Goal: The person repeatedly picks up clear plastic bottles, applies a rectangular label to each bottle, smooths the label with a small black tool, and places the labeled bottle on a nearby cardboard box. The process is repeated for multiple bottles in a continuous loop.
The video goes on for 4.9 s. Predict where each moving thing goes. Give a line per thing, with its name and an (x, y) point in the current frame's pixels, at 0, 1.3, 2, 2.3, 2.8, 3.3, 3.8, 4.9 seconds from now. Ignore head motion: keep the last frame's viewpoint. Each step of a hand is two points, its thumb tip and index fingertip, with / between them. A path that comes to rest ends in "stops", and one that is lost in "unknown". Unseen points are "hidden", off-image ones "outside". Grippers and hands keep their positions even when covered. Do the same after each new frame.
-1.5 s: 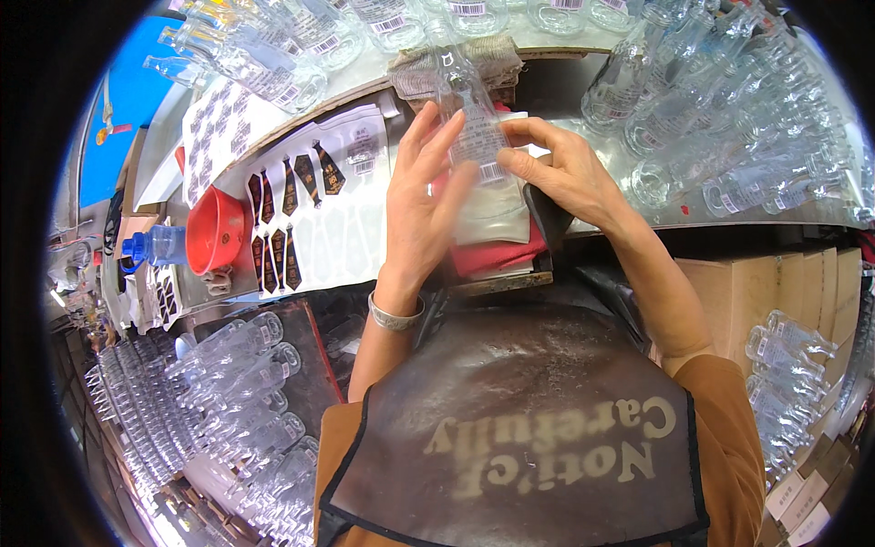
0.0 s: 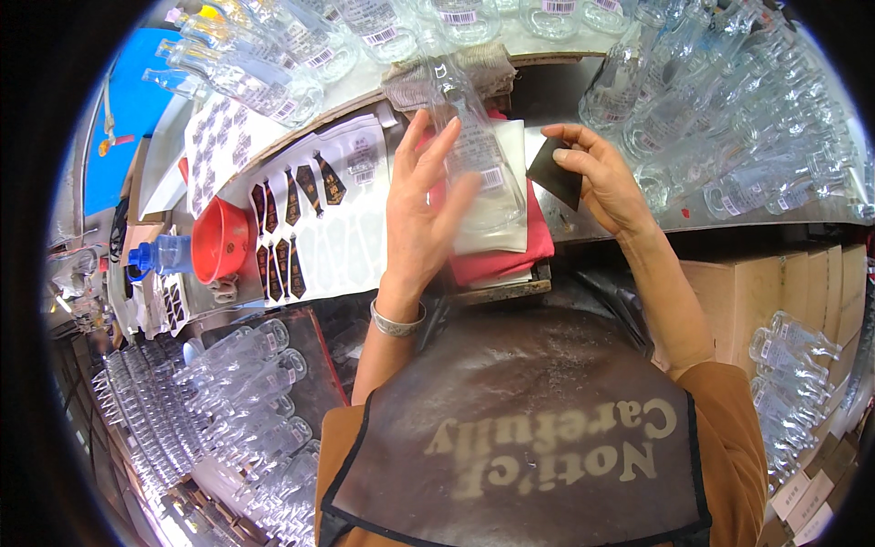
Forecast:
clear bottle with barcode label: (474, 153) (485, 133) (469, 136) (469, 156) (474, 161) (477, 160) (461, 162) (798, 314)
small black scraper: (555, 174) hidden (454, 188) (509, 232) (459, 77) (482, 104) (566, 174) (801, 322)
left hand: (476, 182)/(457, 124) (508, 227)/(423, 151) (482, 236)/(403, 161) (473, 241)/(423, 160) (488, 234)/(403, 161) (492, 233)/(413, 156) (407, 104)/(435, 112) (565, 227)/(565, 156)
right hand: (557, 148)/(542, 133) (471, 246)/(460, 232) (470, 181)/(452, 168) (529, 233)/(509, 212) (459, 87)/(452, 65) (492, 105)/(484, 84) (562, 130)/(538, 139) (827, 292)/(831, 297)

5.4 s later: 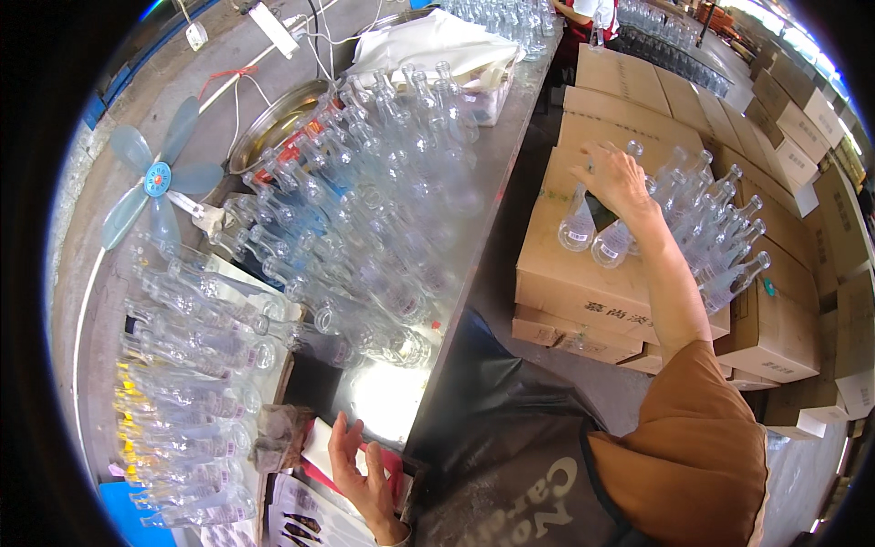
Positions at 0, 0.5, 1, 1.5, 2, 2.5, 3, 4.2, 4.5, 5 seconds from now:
small black scraper: (599, 211) (463, 85) (476, 91) (531, 32) (330, 438) (411, 463) (410, 458) (427, 404) (405, 420) (386, 448)
clear bottle: hidden (460, 114) (461, 118) (499, 71) (318, 449) (327, 460) stops
black tie-shaped label: (303, 523) (303, 523) (303, 523) (303, 523) (303, 523) (303, 523) (303, 523) outside (275, 464) (332, 466)
left hand: (372, 444)/(340, 418) (357, 441)/(326, 420) (363, 440)/(334, 421) (374, 448)/(346, 424) (323, 486)/(299, 452) (339, 503)/(307, 496) (359, 484)/(321, 476) outside (305, 481)/(294, 473) (329, 470)/(291, 456)
right hand: (575, 169)/(585, 147) (444, 55)/(443, 46) (451, 84)/(443, 77) outside (260, 431)/(237, 398) (354, 462)/(335, 444) (363, 462)/(346, 442) (374, 394)/(365, 388) (357, 414)/(350, 407) (332, 452)/(318, 434)

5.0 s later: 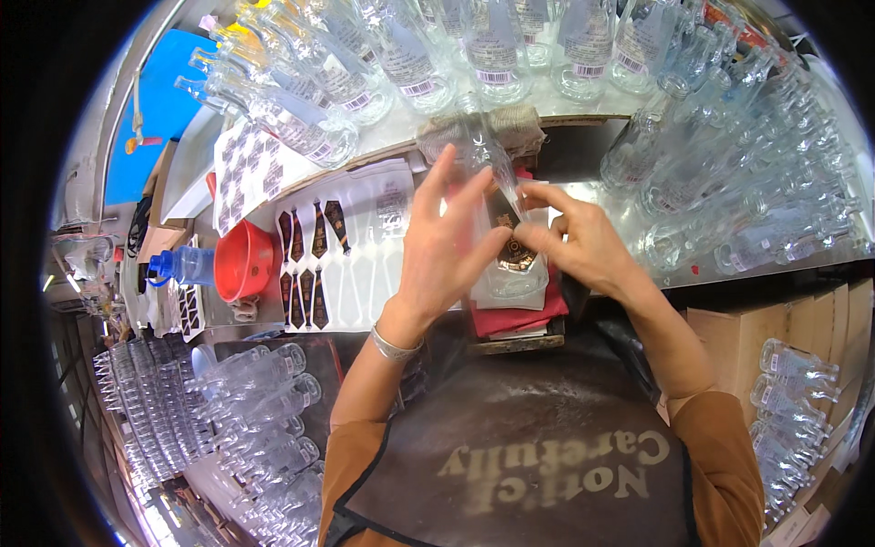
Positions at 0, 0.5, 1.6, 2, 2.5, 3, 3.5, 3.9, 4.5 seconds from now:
small black scraper: (574, 290) (564, 299) (579, 303) (578, 302) (578, 311) (590, 235) (501, 115) (500, 130) (557, 205)
left hand: (499, 234)/(489, 177) (500, 229)/(498, 168) (497, 250)/(470, 192) (496, 248)/(469, 190) (501, 212)/(486, 161) (501, 215)/(480, 160) (506, 219)/(452, 153) (506, 215)/(449, 149) (480, 144)/(486, 179)
right hand: (527, 226)/(526, 191) (518, 236)/(525, 197) (528, 242)/(529, 211) (530, 240)/(528, 211) (529, 246)/(528, 212) (609, 184)/(582, 192) (501, 116)/(487, 91) (503, 121)/(488, 95) (547, 147)/(535, 163)

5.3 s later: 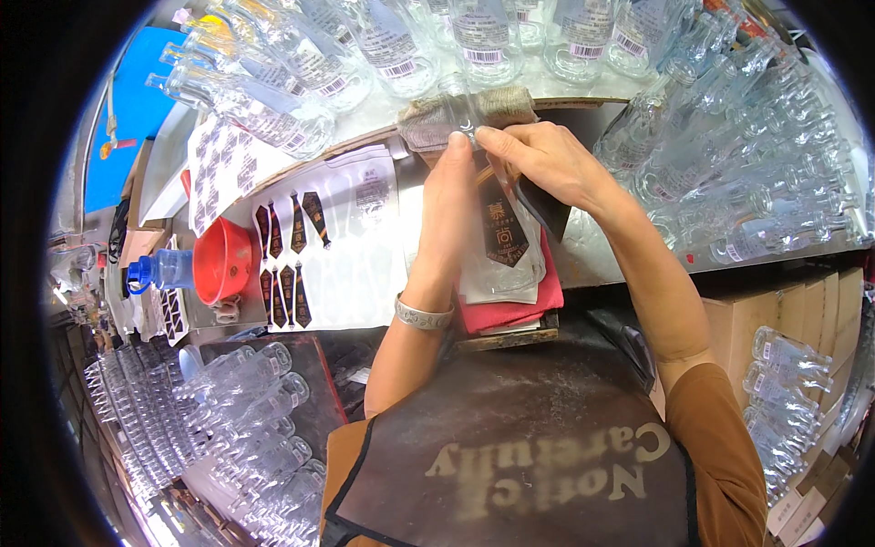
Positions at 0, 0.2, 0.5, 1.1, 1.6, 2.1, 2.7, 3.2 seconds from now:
small black scraper: (545, 205) (550, 200) (534, 143) (507, 135) (502, 230) (505, 138) (559, 305) (526, 234)
black tie-shaped label: (500, 223) (502, 220) (500, 217) (502, 219) (506, 227) (507, 209) (498, 214) (493, 207)
left hand: (455, 134)/(497, 153) (447, 133)/(488, 152) (433, 137)/(472, 149) (500, 271)/(441, 181) (517, 283)/(456, 201) (507, 280)/(439, 202) (503, 281)/(450, 207) (499, 284)/(470, 209)
right hand: (481, 132)/(508, 176) (505, 120)/(507, 163) (538, 134)/(527, 105) (522, 122)/(508, 93) (500, 217)/(476, 213) (509, 159)/(488, 140) (562, 290)/(542, 282) (558, 239)/(536, 214)

